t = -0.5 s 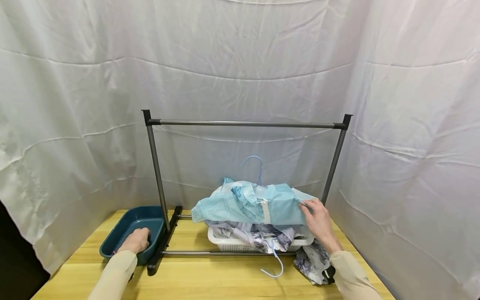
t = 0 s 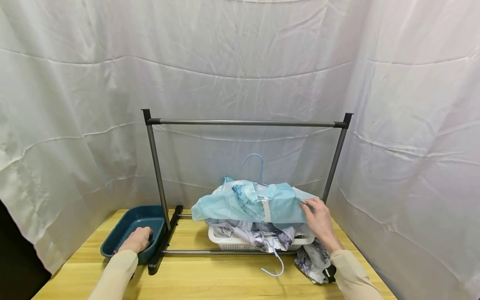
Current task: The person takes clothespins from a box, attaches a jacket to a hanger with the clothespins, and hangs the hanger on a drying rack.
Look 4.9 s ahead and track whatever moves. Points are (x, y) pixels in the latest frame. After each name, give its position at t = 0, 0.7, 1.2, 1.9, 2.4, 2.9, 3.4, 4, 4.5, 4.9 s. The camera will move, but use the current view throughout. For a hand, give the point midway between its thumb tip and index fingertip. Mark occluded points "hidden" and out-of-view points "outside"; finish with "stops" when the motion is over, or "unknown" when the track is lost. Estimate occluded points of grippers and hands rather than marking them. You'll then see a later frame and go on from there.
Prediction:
turquoise clothespin: hidden hidden (153, 219) (174, 211) (184, 200) (201, 192) (216, 192) (232, 187) (239, 182) (256, 181)

